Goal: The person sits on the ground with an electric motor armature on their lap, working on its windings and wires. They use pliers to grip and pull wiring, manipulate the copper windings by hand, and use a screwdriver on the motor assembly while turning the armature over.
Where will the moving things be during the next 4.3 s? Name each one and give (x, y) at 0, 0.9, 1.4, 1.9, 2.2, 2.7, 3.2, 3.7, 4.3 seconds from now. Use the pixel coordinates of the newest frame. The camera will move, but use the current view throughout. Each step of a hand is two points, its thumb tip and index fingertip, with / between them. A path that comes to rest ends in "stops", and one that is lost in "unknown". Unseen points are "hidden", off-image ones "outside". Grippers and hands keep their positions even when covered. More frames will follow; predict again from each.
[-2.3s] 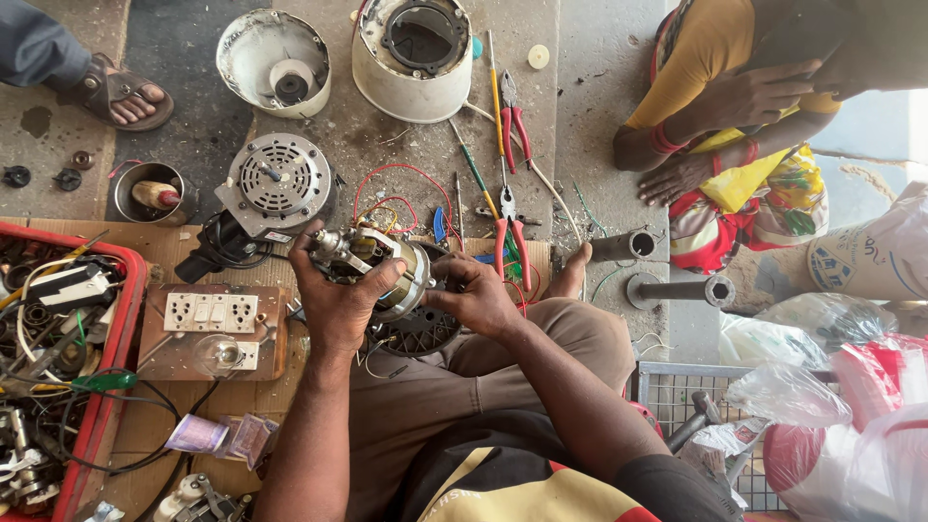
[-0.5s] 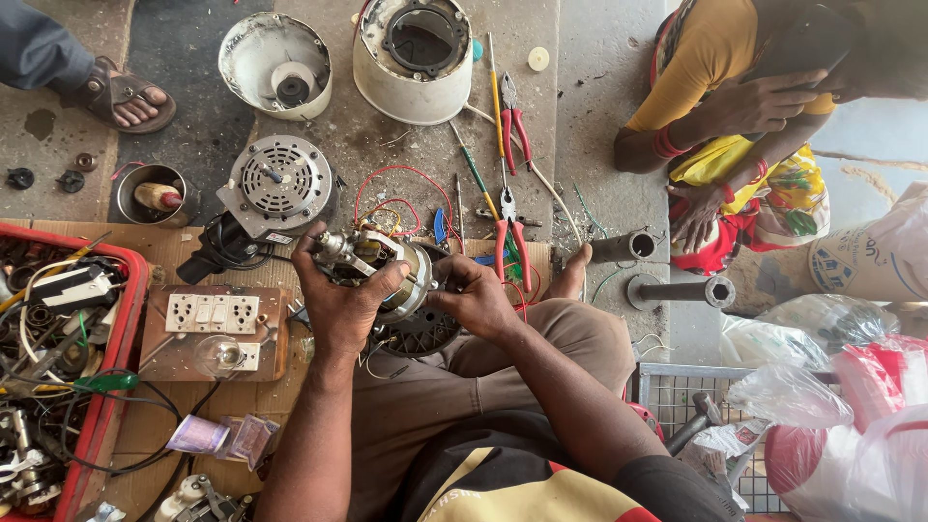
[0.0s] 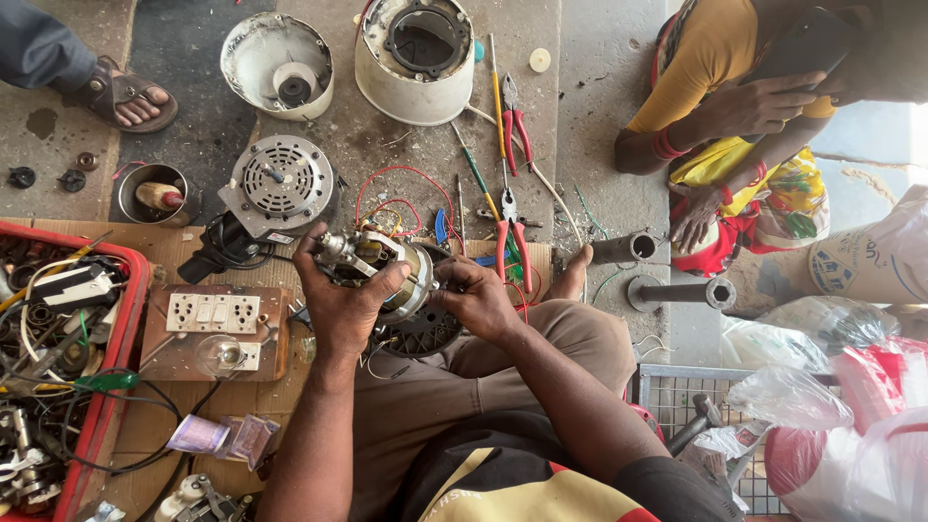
metal electric motor assembly with wires: (384, 270) (399, 261) (398, 258) (402, 258) (415, 261) (417, 262) (419, 263) (409, 259) (402, 255)
left hand: (398, 267)/(325, 226) (419, 257)/(347, 217) (417, 256)/(347, 217) (422, 256)/(351, 216) (459, 268)/(372, 211) (470, 251)/(392, 221) (451, 229)/(399, 226) (416, 214)/(387, 214) (403, 202)/(377, 207)
right hand: (420, 294)/(420, 277) (443, 282)/(440, 269) (448, 282)/(444, 269) (449, 285)/(447, 275) (454, 294)/(452, 286) (458, 295)/(456, 284) (456, 298)/(457, 289) (449, 290)/(445, 280) (440, 290)/(444, 267)

